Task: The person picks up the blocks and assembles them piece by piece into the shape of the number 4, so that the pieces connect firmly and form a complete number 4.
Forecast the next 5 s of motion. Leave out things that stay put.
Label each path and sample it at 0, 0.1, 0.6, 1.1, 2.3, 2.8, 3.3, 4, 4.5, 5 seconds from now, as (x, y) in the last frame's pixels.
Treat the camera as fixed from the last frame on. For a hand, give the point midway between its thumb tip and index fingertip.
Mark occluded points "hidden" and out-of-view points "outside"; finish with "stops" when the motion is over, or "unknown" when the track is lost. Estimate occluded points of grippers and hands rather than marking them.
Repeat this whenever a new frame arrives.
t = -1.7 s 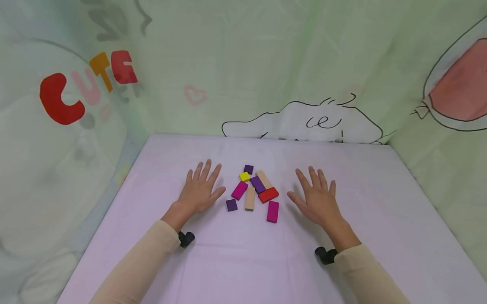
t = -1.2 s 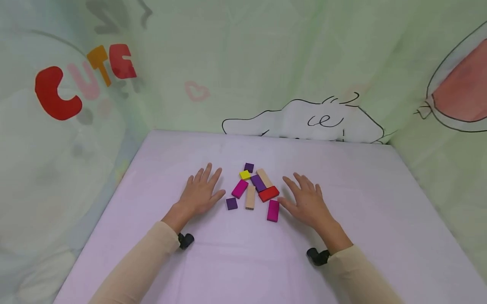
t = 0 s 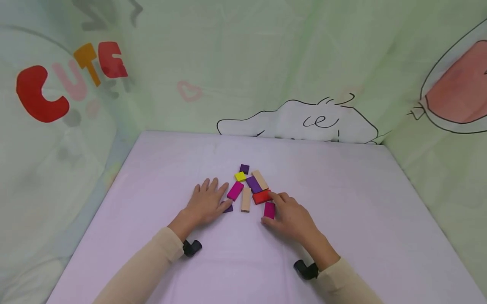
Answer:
magenta rectangular block: (269, 210) (269, 210) (268, 214) (265, 220) (262, 234) stops
right hand: (277, 208) (277, 209) (277, 214) (274, 221) (270, 235) (270, 236) (270, 236) (270, 236) (274, 227) (281, 205)

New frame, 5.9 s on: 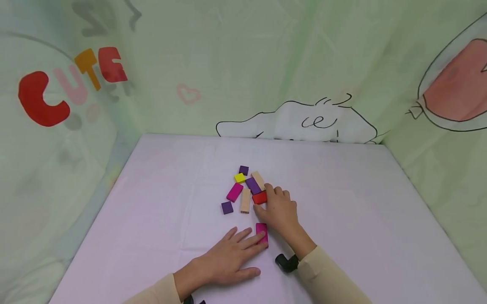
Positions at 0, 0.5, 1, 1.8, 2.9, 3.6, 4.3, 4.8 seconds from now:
red rectangular block: (261, 198) (262, 198) (265, 201) (265, 209) (262, 212) stops
right hand: (271, 196) (274, 194) (277, 199) (276, 210) (272, 213) (271, 216) unknown

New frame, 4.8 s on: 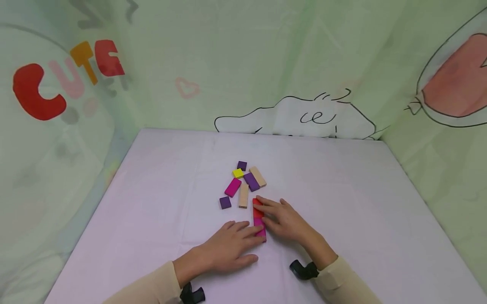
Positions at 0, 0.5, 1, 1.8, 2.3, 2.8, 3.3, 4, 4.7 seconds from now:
left hand: (273, 247) (270, 241) (270, 233) stops
right hand: (269, 213) (268, 213) (269, 211) (269, 191) (268, 178) (265, 171) (261, 166) (258, 163) (254, 163)

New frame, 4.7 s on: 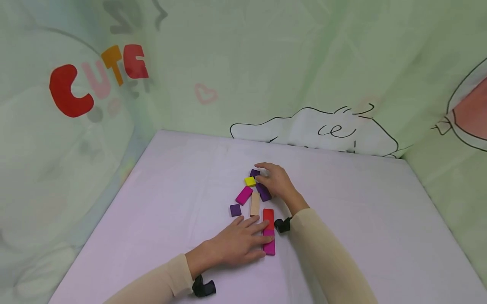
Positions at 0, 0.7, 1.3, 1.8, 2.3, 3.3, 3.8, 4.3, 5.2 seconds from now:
small dark purple square block: (255, 173) (255, 173) (255, 174) (255, 174) (256, 174) (263, 174) (264, 178) (264, 185) (267, 195)
right hand: (267, 172) (264, 174) (263, 175) (263, 175) (265, 175) (273, 174) (274, 179) (274, 185) (277, 197)

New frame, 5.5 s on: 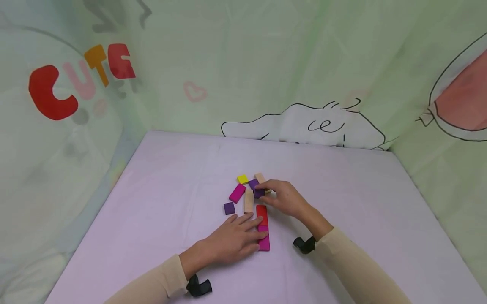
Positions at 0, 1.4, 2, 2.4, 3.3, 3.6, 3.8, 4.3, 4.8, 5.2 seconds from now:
right hand: (269, 194) (270, 200) (271, 201) (271, 201) stops

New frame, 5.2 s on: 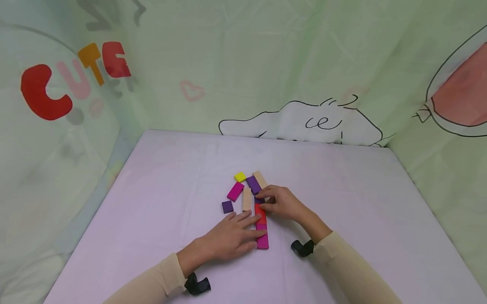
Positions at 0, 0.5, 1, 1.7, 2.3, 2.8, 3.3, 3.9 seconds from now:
right hand: (269, 203) (269, 203) (270, 204) (270, 202) (267, 195) (267, 191) (270, 188) (266, 185)

